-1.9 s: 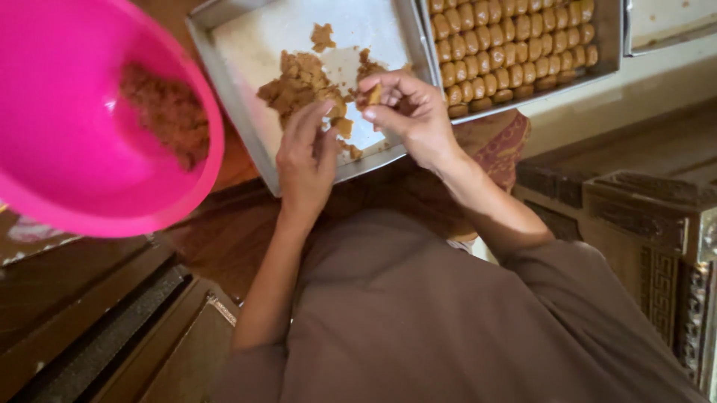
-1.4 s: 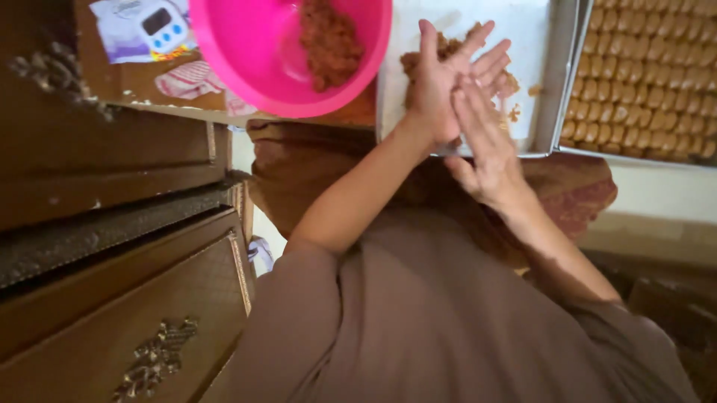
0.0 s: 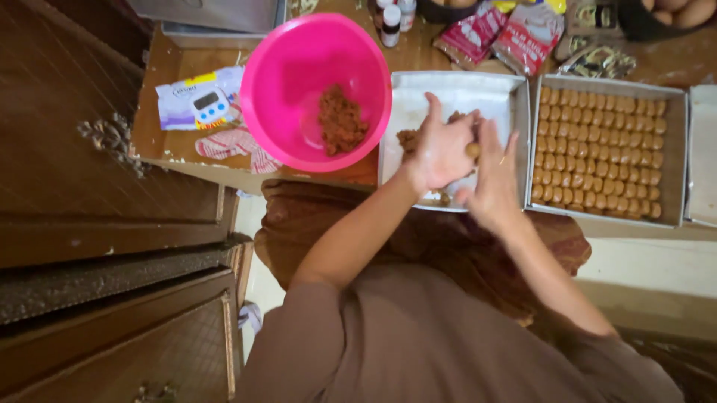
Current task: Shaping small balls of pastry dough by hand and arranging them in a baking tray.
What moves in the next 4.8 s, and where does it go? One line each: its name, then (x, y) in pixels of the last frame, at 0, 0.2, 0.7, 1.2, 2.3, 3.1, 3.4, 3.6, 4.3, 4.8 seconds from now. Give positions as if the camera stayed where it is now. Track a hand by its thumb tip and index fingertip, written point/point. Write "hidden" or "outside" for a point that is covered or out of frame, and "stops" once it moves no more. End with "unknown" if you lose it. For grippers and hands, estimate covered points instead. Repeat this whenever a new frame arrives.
small piece of brown dough: (473, 150) (473, 154) (473, 162) hidden (479, 152) (529, 155) hidden hidden hidden hidden
left hand: (425, 90)/(487, 109) (426, 103)/(483, 118) (427, 110)/(487, 125) (444, 122)/(469, 95) (489, 161)/(496, 152) (484, 177)/(485, 146) (466, 174)/(470, 155) (468, 177)/(474, 159) (458, 176)/(461, 157) (458, 177)/(461, 161)
right hand: (454, 214)/(481, 125) (434, 242)/(450, 143) (451, 222)/(477, 133) (440, 215)/(455, 127) (481, 158)/(480, 139) (535, 166)/(533, 160) (670, 200)/(678, 198) (665, 216)/(664, 210) (658, 221)/(654, 218) (661, 210)/(669, 216)

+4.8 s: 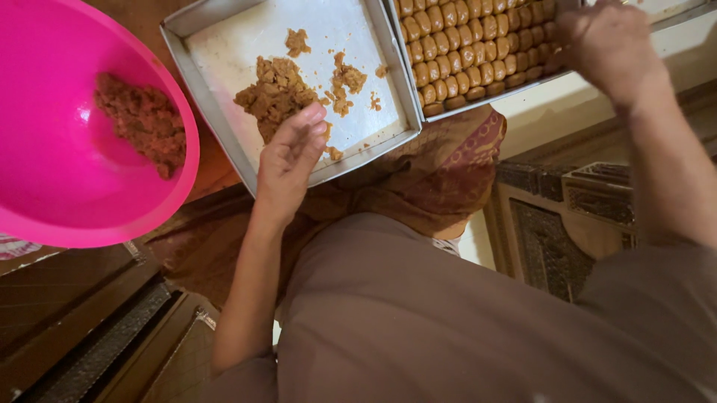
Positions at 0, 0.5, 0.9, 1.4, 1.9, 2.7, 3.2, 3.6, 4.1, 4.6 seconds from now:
metal tray filled with shaped pastries: (482, 47) (482, 47) (482, 47) (482, 47) (482, 47) (494, 29) (510, 23) (601, 3) outside outside
empty metal tray with crumbs: (674, 10) (674, 10) (679, 17) (682, 40) (321, 50) (275, 49) (291, 57) (429, 92) (548, 98) (509, 99)
left hand: (321, 139)/(317, 111) (326, 141)/(325, 112) (327, 166)/(326, 137) (319, 175)/(317, 142) (332, 137)/(260, 88) (213, 142)/(223, 108) (233, 144)/(233, 112) (335, 145)/(316, 90) (450, 104)/(396, 65) (463, 77)/(410, 57)
right hand: (562, 46)/(570, 50) (674, 13)/(685, 32) (651, 20)/(626, 39) (684, 43)/(656, 42) (417, 113)/(419, 76) (454, 108)/(457, 101) (484, 98)/(487, 93) (565, 65)/(580, 55) (632, 47)/(658, 24) (573, 103)/(565, 82)

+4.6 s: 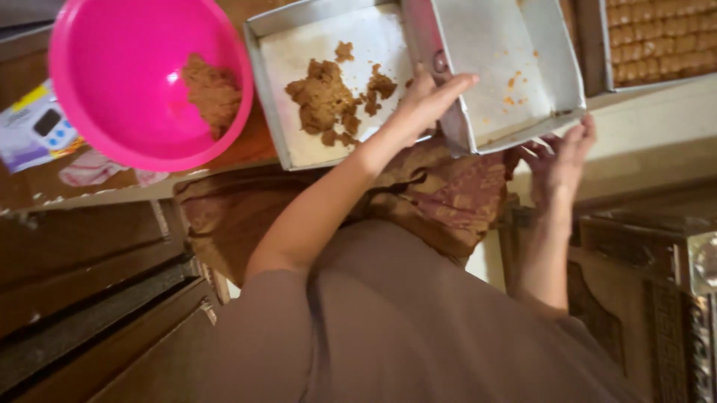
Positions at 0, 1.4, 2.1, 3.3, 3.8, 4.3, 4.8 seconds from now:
empty metal tray with crumbs: (502, 65) (475, 75) stops
left hand: (477, 78)/(437, 69) (352, 163)/(354, 173) (355, 169)/(362, 162) (335, 160)/(340, 144) (329, 162)/(335, 146) (321, 161)/(326, 144) (319, 163)/(323, 147)
right hand: (584, 127)/(581, 116) (522, 114)/(548, 101) (341, 75)/(339, 83) (396, 62)/(385, 61) (363, 115)/(366, 117) (382, 79)/(377, 88) (395, 80)/(383, 76)

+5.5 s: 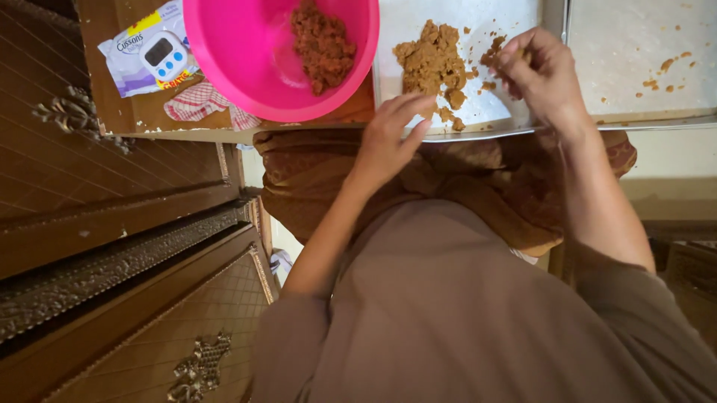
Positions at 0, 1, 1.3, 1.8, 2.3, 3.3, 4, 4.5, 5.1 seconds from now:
small piece of brown dough: (515, 58) (527, 67) (515, 65) (496, 62) (478, 59) (487, 43) (493, 35) (510, 28) (531, 20)
left hand: (429, 122)/(433, 99) (466, 93)/(472, 71) (468, 93)/(473, 70) outside outside outside outside outside outside
right hand: (503, 56)/(505, 56) (535, 37)/(517, 50) (543, 37)/(524, 73) (477, 84)/(481, 24) (477, 122)/(492, 15) (469, 122)/outside (456, 115)/outside (463, 121)/(480, 28) (473, 90)/outside

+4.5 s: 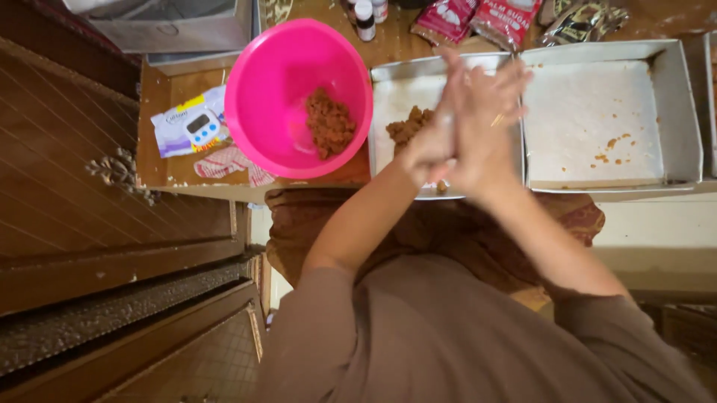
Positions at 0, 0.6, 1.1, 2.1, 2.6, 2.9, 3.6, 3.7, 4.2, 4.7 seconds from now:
small piece of brown dough: (477, 111) (493, 106) (490, 111) (486, 121) (494, 125) (495, 130) (482, 135) stops
left hand: (436, 52)/(520, 62) (442, 58)/(520, 68) (427, 128)/(478, 62) (496, 128)/(504, 126) (484, 124)/(503, 130) (483, 125)/(504, 131) (492, 141)/(496, 139) (490, 140)/(495, 136) (476, 136)/(483, 117) (469, 132)/(489, 123)
right hand: (441, 177)/(454, 110) (448, 154)/(486, 69) (425, 196)/(448, 94) (480, 124)/(480, 104) (478, 130)/(480, 113) (477, 138)/(479, 117) (473, 139)/(473, 124) (470, 141)/(473, 121) (473, 146)/(475, 119) (480, 146)/(477, 125)

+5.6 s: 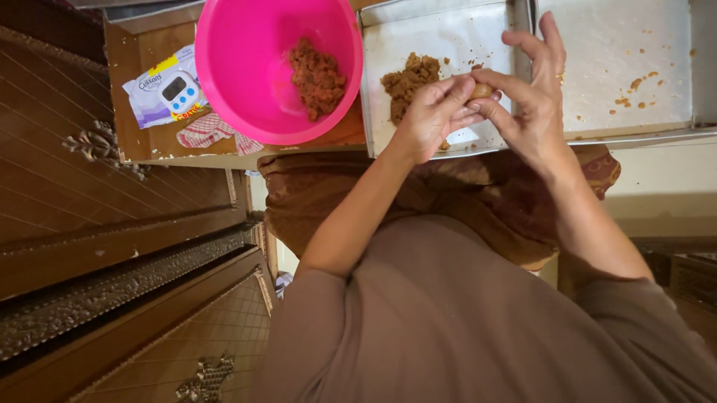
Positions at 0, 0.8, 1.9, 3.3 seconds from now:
left hand: (470, 87)/(489, 82) (460, 102)/(462, 76) (426, 114)/(428, 92) (434, 103)/(437, 82)
right hand: (471, 97)/(474, 72) (571, 2)/(579, 3) unknown

